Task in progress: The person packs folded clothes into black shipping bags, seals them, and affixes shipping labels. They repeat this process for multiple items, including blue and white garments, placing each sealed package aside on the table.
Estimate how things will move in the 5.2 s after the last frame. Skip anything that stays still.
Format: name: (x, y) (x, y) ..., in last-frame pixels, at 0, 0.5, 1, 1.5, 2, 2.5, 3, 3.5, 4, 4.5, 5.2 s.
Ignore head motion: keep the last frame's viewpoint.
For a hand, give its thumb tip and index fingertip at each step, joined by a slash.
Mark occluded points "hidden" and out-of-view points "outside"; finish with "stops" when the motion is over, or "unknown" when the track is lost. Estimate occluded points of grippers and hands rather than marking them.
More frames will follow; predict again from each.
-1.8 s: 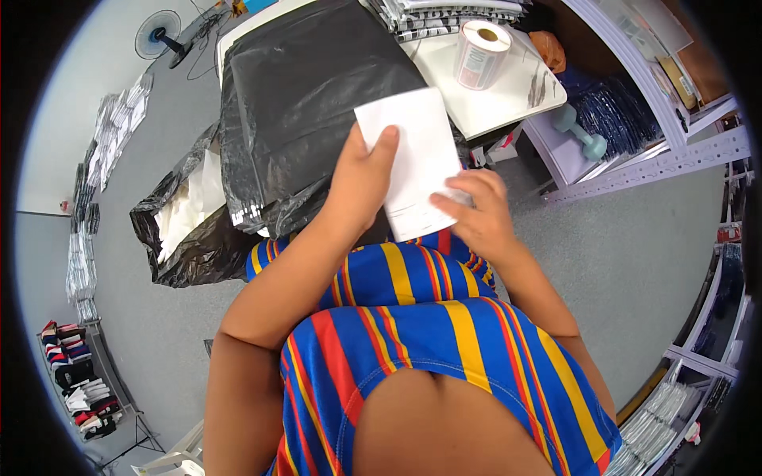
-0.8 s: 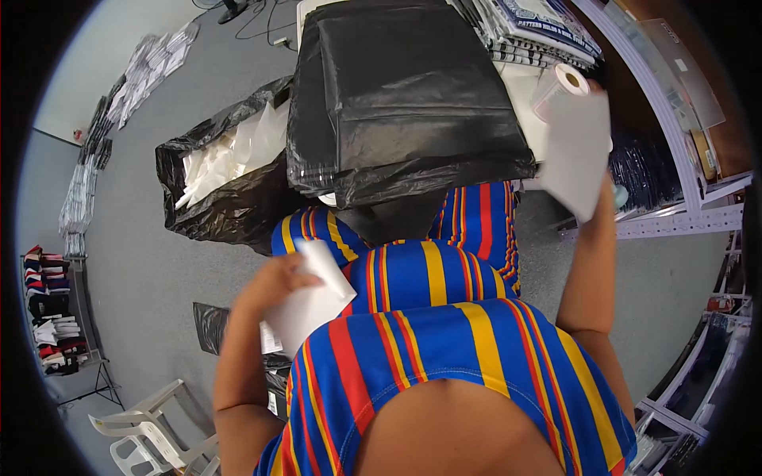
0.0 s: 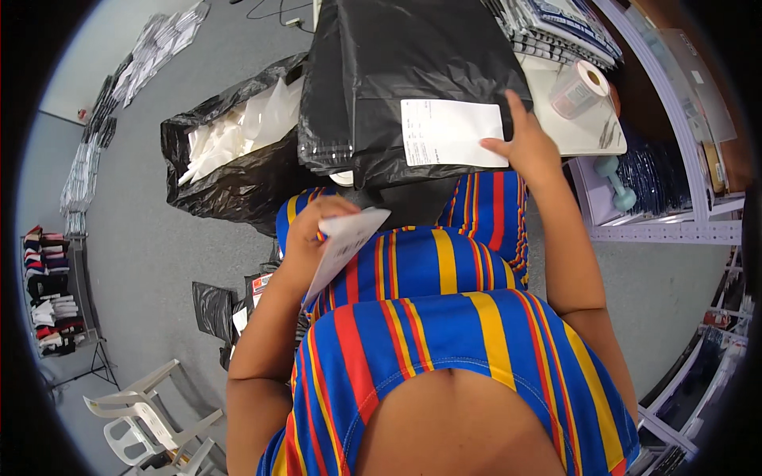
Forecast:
black shipping bag: (429, 83) (429, 83) (429, 83) (424, 88) (433, 82) (408, 113) (413, 100) (415, 92) (427, 80) (448, 63) (448, 63)
barcode shipping label: (343, 250) (360, 235) (589, 95) (596, 85) (658, 98) outside outside (421, 47) (442, 61) (444, 52) (444, 52)
left hand: (357, 236)/(350, 218) (385, 218)/(384, 192) (172, 162)/(173, 153) (443, 192)/(459, 156) (411, 172)/(431, 157) (417, 61)/(419, 55) (421, 61)/(417, 55) (374, 47)/(369, 35) (404, 61)/(405, 36) (589, 107)/(593, 81) (573, 96)/(579, 81)
right hand: (490, 137)/(512, 105) (388, 205)/(384, 184) (628, 126)/(627, 128) (624, 125)/(627, 117) (659, 141)/(661, 130) (464, 15)/(457, 13) (481, 18)/(475, 14) (467, 62)/(471, 62) (453, 74)/(479, 60) (592, 106)/(602, 94) (584, 106)/(588, 100)

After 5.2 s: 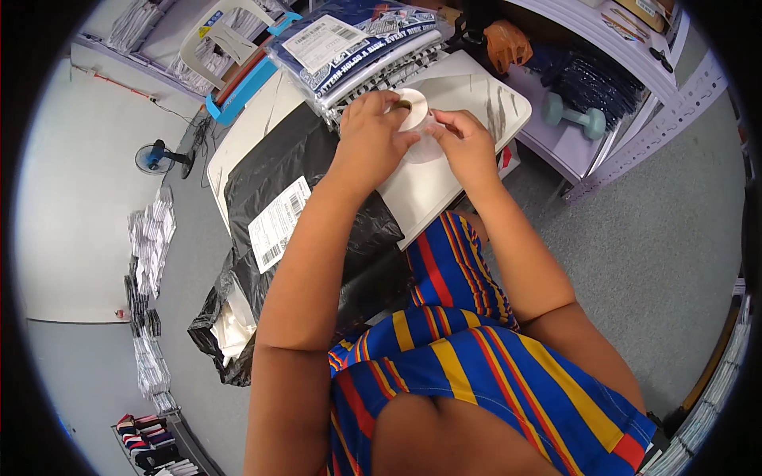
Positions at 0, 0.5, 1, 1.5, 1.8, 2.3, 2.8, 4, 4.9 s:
black shipping bag: (298, 214) (298, 214) (298, 214) (298, 214) (298, 221) (193, 341) (320, 434) hidden hidden
barcode shipping label: (279, 223) (279, 223) (279, 223) (279, 223) (279, 223) (209, 380) (322, 440) hidden hidden
roll of red stickers: (411, 119) (405, 119) (392, 125) stops
red warning sticker: hidden (461, 120) (323, 174) (324, 195) (325, 174) (208, 318) (323, 425) hidden hidden
blue garment in plastic wrap: (355, 50) (355, 50) (355, 50) (355, 50) (355, 50) (355, 50) (355, 50) (355, 50) (345, 34)
barcode shipping label: (324, 43) (324, 43) (324, 43) (324, 43) (324, 43) (324, 43) (324, 43) (416, 151) (425, 160)
left hand: (409, 135)/(404, 113) (380, 125)/(401, 100) (251, 178)/(245, 162) (292, 177)/(288, 164) (272, 170)/(269, 168) (162, 422)/(156, 421) (257, 383)/(246, 366) unknown
right hand: (430, 128)/(433, 114) (470, 115)/(468, 110) (354, 182)/(338, 174) (319, 201)/(302, 177) (308, 205)/(297, 174) (336, 208)/(328, 184) (313, 194)/(304, 173) (447, 137)/(439, 123) (339, 37)/(341, 33)

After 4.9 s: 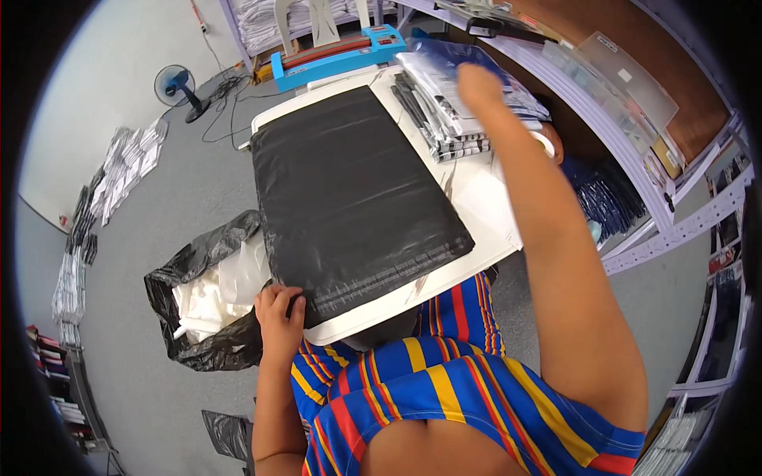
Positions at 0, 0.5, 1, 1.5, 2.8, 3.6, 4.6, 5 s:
black shipping bag: (351, 202) (352, 201) (337, 201) (329, 213) (352, 212) (375, 265) (371, 234) (371, 234)
blue garment in plastic wrap: (476, 81) (600, 89) (351, 417) (404, 318) hidden hidden hidden hidden
left hand: (300, 302)/(298, 290) (319, 293)/(316, 284) (305, 284)/(289, 268) (315, 311)/(281, 271) (71, 105)/(90, 80) (346, 357)/(347, 359) (324, 362)/(325, 357) (355, 329)/(351, 323)
right hand: (463, 78)/(462, 75) (585, 102)/(606, 87) (437, 383)/(416, 398) (473, 329)/(450, 319) outside (480, 286)/(482, 274) (640, 276)/(637, 262) (365, 354)/(354, 338)

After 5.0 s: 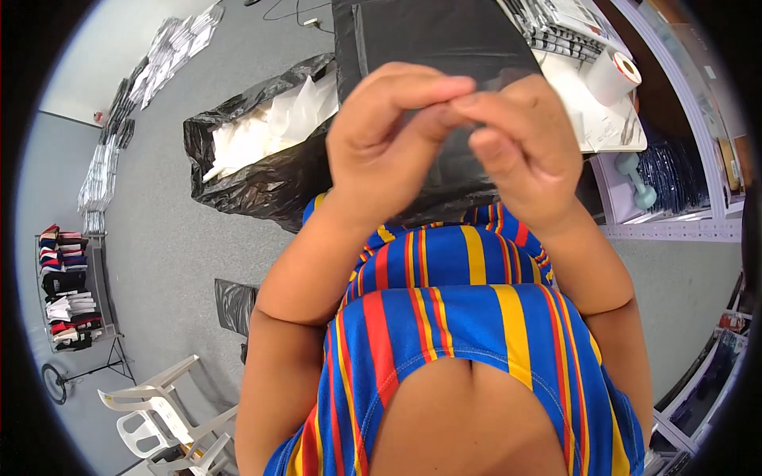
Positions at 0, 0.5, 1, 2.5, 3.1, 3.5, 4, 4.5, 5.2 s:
barcode shipping label: (598, 124) (598, 124) (598, 124) (483, 131) (406, 222) (346, 272) (364, 281) (387, 234) (423, 164)
white packing slip: hidden hidden hidden (516, 130) (418, 216) (579, 101) (469, 135) (483, 124) (483, 124)
left hand: (457, 113)/(464, 89) (230, 137)/(233, 142) (306, 159)/(310, 136) (490, 108)/(481, 96) (420, 209)/(362, 201) (354, 263)/(343, 238) (386, 251)/(397, 240) (414, 208)/(405, 192) (382, 194)/(379, 182)
right hand: (467, 140)/(467, 103) (632, 171)/(632, 161) (586, 175)/(593, 149) (516, 219)/(518, 187) (452, 187)/(457, 179) (579, 117)/(579, 120) (504, 136)/(515, 123) (414, 220)/(400, 174) (481, 139)/(474, 115)

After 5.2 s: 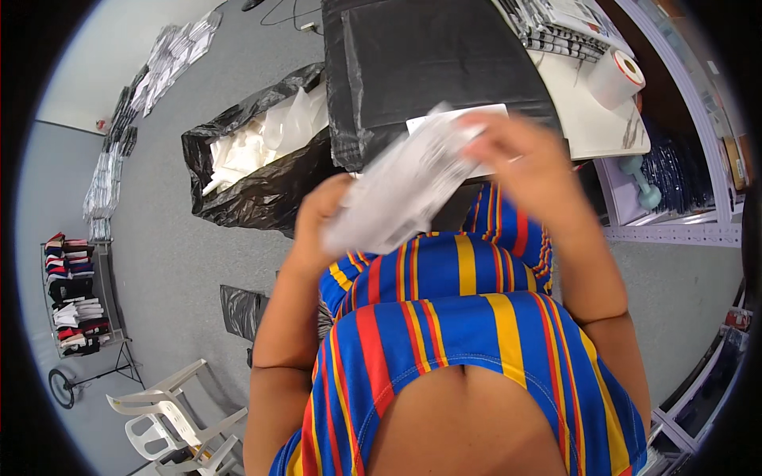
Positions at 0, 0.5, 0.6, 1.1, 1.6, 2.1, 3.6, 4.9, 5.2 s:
black shipping bag: (446, 71) (446, 71) (446, 71) (453, 61) (427, 72) (425, 61) (455, 51) (455, 51) (442, 64)
roll of red stickers: (616, 79) (616, 79) (616, 79) (616, 79) (616, 79) (616, 79) (618, 90) (628, 108) (628, 108)
red warning sticker: hidden hidden hidden hidden hidden hidden hidden (491, 18) (482, 37)
barcode shipping label: (411, 181) (641, 84) (643, 81) hidden outside (423, 31) stops
white label backing paper: (357, 226) (297, 119) hidden hidden hidden hidden hidden hidden hidden
left hand: (371, 210)/(368, 198) (301, 133)/(290, 98) (439, 183)/(448, 133) (452, 106)/(443, 102) (418, 24)/(420, 10) (363, 17)/(361, 8) (613, 98)/(622, 82) (385, 28)/(373, 16) (362, 58)/(338, 46)
right hand: (472, 151)/(464, 126) (680, 129)/(688, 122) (679, 126)/(689, 118) (704, 110)/(703, 94) (444, 7)/(445, 1) (453, 36)/(454, 27) (617, 103)/(626, 99) (505, 39)/(496, 26) (500, 54)/(486, 46)

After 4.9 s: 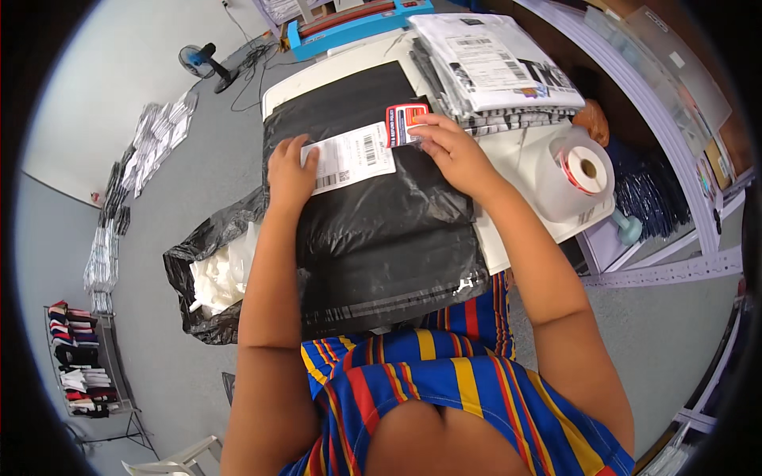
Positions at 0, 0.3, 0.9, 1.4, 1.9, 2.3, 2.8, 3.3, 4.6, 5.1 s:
black shipping bag: (375, 178) (370, 185) (290, 198) (274, 423) hidden hidden hidden hidden hidden hidden
black shipping bag: hidden hidden (354, 200) (354, 200) (354, 200) (354, 200) (343, 206) (340, 198) (375, 262) (291, 271)
red warning sticker: (407, 124) (407, 141) (363, 147) hidden hidden hidden hidden hidden hidden hidden
barcode shipping label: (349, 158) (349, 158) (280, 175) (277, 421) hidden hidden hidden hidden hidden hidden
barcode shipping label: (488, 62) (488, 62) (482, 48) (462, 116) (504, 215) (504, 215) (504, 215) (504, 215) (504, 215) hidden
white garment in plastic wrap: (498, 65) (498, 65) (498, 65) (498, 65) (500, 56) (491, 5) (597, 55) (364, 370) (407, 368) hidden
left hand: (314, 151)/(303, 137) (301, 184)/(280, 170) (218, 199)/(213, 182) (237, 427)/(228, 416) (341, 275)/(342, 250) (350, 252)/(346, 230) (329, 287)/(325, 274) (309, 277)/(291, 252) (331, 381)/(330, 369) unknown
right hand: (425, 146)/(414, 132) (429, 157)/(412, 150) (442, 67)/(465, 36) (481, 151)/(460, 121) (442, 74)/(461, 53) (516, 21)/(516, 19) (567, 163)/(583, 127) (426, 364)/(404, 364) (493, 344)/(490, 346) unknown

